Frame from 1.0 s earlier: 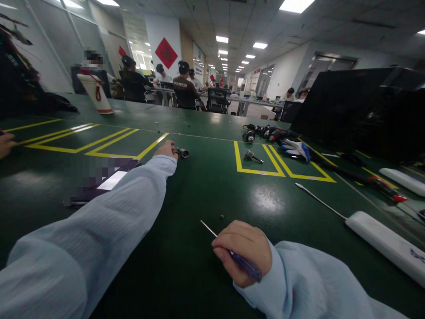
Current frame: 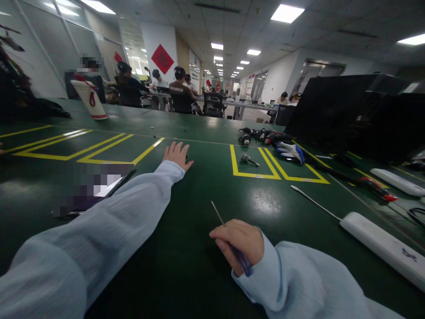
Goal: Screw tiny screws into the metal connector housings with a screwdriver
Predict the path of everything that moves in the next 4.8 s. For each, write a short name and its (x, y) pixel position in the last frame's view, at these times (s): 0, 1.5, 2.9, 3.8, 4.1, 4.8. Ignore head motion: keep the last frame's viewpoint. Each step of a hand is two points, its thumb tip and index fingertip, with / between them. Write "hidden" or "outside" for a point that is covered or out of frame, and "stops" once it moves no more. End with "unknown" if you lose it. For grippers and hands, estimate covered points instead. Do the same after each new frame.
purple-handled screwdriver: (232, 242) (237, 218) (235, 219) (225, 193) stops
metal connector housing: hidden (205, 210) (205, 209) (207, 188) stops
left hand: (192, 162)/(187, 145) (213, 212)/(209, 212) (212, 208)/(211, 211) (210, 187)/(210, 188) stops
right hand: (219, 244)/(209, 239) (234, 218)/(233, 219) (228, 218)/(222, 219) (223, 184)/(221, 194) stops

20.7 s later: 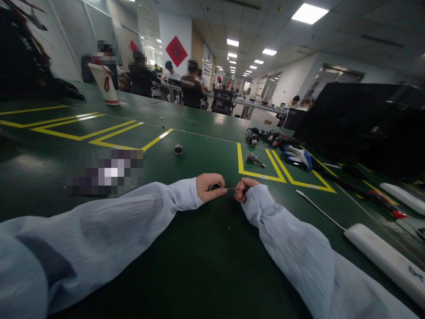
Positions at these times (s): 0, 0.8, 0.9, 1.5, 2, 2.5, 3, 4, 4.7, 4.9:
purple-handled screwdriver: (239, 189) (294, 182) (293, 180) (289, 182) (274, 182) (246, 202) (241, 215) (237, 211) (237, 211) (242, 213)
metal connector housing: (214, 187) (260, 176) (260, 175) (254, 179) stops
metal connector housing: (178, 150) (178, 150) (178, 150) hidden hidden (210, 196) (210, 201) stops
left hand: (227, 191)/(222, 192) (263, 185)/(261, 182) (263, 187)/(261, 182) (198, 142)/(194, 132) (214, 172)/(201, 171) (221, 211)/(213, 197) (220, 207)/(214, 204) (221, 211)/(215, 209) stops
right hand: (242, 179)/(242, 190) (298, 176)/(298, 182) (296, 174)/(296, 181) (291, 175)/(291, 181) (274, 177)/(275, 186) (248, 193)/(246, 204) (232, 208)/(225, 217) (238, 204)/(234, 212) (239, 206)/(234, 214) (238, 208)/(232, 216)

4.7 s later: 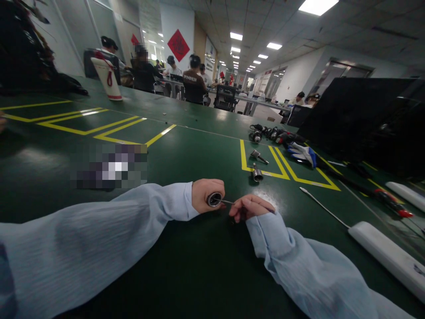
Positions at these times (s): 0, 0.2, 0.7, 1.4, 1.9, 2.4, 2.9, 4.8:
purple-handled screwdriver: (242, 206) (246, 207) (238, 205) (236, 202) (231, 184) (229, 177) (229, 178) (231, 182)
metal connector housing: (214, 199) (214, 198) (214, 203) (214, 197) (211, 176) (210, 168) (209, 168) (212, 177)
left hand: (225, 207)/(218, 205) (226, 206)/(219, 204) (226, 211)/(218, 209) (225, 204)/(219, 203) (224, 181)/(217, 180) (221, 175)/(216, 173) (221, 172)/(214, 171) (225, 185)/(218, 183)
right hand: (243, 201)/(238, 209) (242, 203)/(236, 210) (240, 200)/(235, 208) (239, 200)/(233, 205) (231, 181)/(227, 184) (231, 172)/(228, 178) (226, 176)/(222, 178) (234, 175)/(232, 185)

